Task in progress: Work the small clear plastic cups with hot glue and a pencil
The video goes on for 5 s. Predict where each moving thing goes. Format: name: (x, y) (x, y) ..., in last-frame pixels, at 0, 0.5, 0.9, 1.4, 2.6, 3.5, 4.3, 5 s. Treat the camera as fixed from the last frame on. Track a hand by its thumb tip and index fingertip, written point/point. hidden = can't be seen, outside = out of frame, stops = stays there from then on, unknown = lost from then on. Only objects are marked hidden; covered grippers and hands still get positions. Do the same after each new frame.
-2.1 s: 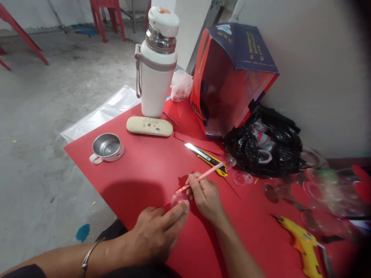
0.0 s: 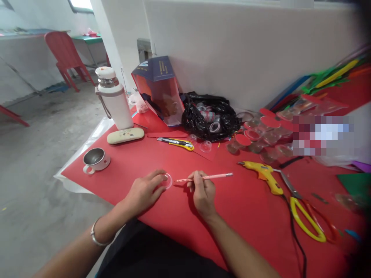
pink patterned pencil: (203, 178) (202, 183) (201, 182) (202, 181) (202, 179) (202, 179) (194, 175) (199, 167)
small clear plastic cup: (165, 181) (158, 201) (157, 200) (163, 184) (166, 180) (166, 180) (165, 180) (160, 203)
left hand: (163, 185)/(167, 179) (157, 205)/(159, 193) (156, 204)/(159, 194) (162, 187)/(162, 178) (165, 182)/(165, 175) (164, 181)/(166, 176) (165, 182)/(165, 174) (165, 204)/(170, 194)
right hand: (196, 173)/(188, 183) (193, 176)/(186, 189) (193, 177)/(186, 189) (194, 176)/(186, 187) (195, 174)/(187, 186) (194, 174)/(187, 187) (189, 171)/(188, 186) (185, 166)/(180, 173)

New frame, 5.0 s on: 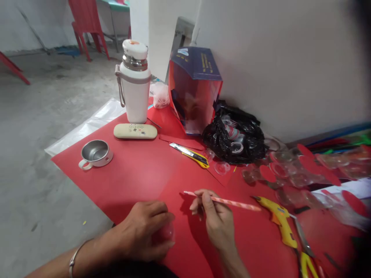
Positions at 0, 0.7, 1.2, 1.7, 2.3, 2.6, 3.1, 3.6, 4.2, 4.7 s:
pink patterned pencil: (222, 201) (213, 205) (209, 201) (209, 200) (207, 201) (204, 195) (203, 196) (206, 205) (202, 215) (204, 216)
small clear plastic cup: (164, 232) (167, 229) (166, 226) (166, 227) (166, 226) (165, 224) (163, 227) (162, 229) (159, 232) (156, 236)
left hand: (170, 235)/(177, 224) (171, 234)/(173, 223) (169, 230)/(173, 220) (169, 232)/(173, 220) (169, 230)/(172, 221) (166, 225)/(170, 220) (168, 230)/(165, 227) (165, 234)/(161, 231) (164, 236)/(161, 231) (162, 241)/(154, 236)
right hand: (203, 194)/(193, 198) (186, 194)/(180, 196) (184, 192)/(179, 198) (184, 191)/(179, 198) (183, 191)/(178, 196) (183, 192)/(179, 200) (183, 194)/(179, 203) (184, 199)/(179, 207) (182, 204)/(176, 210) (179, 205)/(173, 212)

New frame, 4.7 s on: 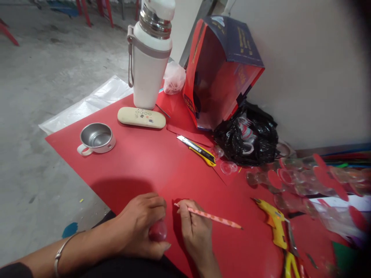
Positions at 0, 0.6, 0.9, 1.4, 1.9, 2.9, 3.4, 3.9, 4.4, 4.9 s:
pink patterned pencil: (209, 216) (207, 216) (200, 215) (203, 219) (192, 202) (189, 194) (192, 201) (193, 202) (196, 196) (194, 199)
left hand: (163, 236)/(156, 232) (162, 241)/(151, 233) (161, 241)/(151, 233) (162, 243)/(151, 234) (161, 245)/(151, 234) (161, 241)/(149, 234) stops
right hand: (183, 203)/(175, 207) (180, 203)/(174, 209) (177, 204)/(170, 212) (176, 204)/(168, 209) (169, 190)/(162, 195) (167, 190)/(161, 195) (168, 190)/(161, 194) (170, 188)/(162, 191) stops

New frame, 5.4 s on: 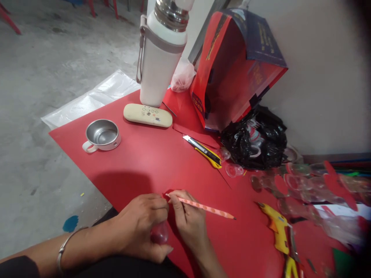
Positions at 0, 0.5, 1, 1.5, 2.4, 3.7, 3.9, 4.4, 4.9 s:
pink patterned pencil: (201, 206) (201, 200) (201, 200) (205, 195) (214, 196) (217, 192) (213, 187) (212, 198) (212, 197)
right hand: (176, 193)/(168, 197) (175, 192)/(168, 198) (177, 191)/(168, 196) (181, 186)/(173, 187) (191, 185)/(183, 190) (194, 185)/(186, 191) (194, 185)/(187, 193) (186, 185)/(178, 187) (189, 186)/(180, 190)

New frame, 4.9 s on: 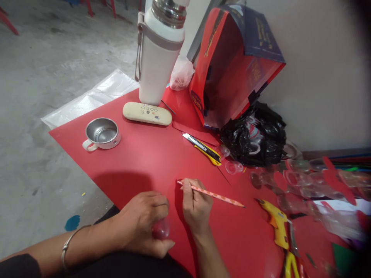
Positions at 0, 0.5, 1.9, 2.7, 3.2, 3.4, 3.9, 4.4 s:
pink patterned pencil: (211, 194) (207, 197) (203, 193) (192, 188) (198, 191) (188, 188) (194, 194) (197, 194)
left hand: (169, 237)/(160, 230) (170, 238)/(159, 230) (175, 241)/(162, 231) (167, 244)/(163, 233) (169, 248)/(164, 230) (167, 245)/(162, 231) (164, 243)/(163, 232) (164, 242)/(163, 231)
right hand: (188, 183)/(180, 188) (182, 184)/(174, 187) (180, 184)/(171, 190) (176, 190)/(168, 202) (178, 192)/(169, 203) (175, 194)/(171, 207) (176, 197)/(170, 208) (176, 199)/(171, 210)

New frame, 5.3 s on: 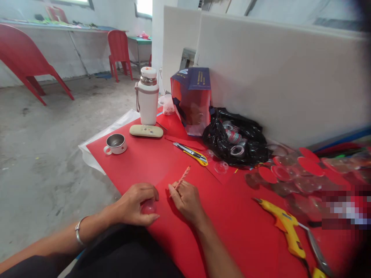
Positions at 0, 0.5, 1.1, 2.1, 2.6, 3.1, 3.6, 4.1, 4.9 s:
pink patterned pencil: (180, 181) (187, 171) (147, 183) (180, 161) (177, 162) (179, 164) (170, 167) (171, 157) (171, 159)
small clear plastic cup: (148, 206) (148, 205) (134, 175) (177, 149) (174, 151) (174, 152) (161, 156) (170, 147) (170, 149)
left hand: (157, 215)/(155, 207) (156, 214)/(152, 207) (134, 169)/(141, 175) (182, 139)/(178, 151) (181, 142)/(176, 153) (180, 141)/(175, 152) (165, 144)/(166, 155) (177, 140)/(174, 149) (175, 141)/(172, 151)
right hand: (170, 186)/(171, 198) (180, 181)/(184, 197) (144, 226)/(156, 196) (165, 200)/(174, 181) (145, 209)/(146, 186) (166, 204)/(163, 218) (181, 184)/(175, 178) (142, 210)/(145, 184) (133, 226)/(132, 220)

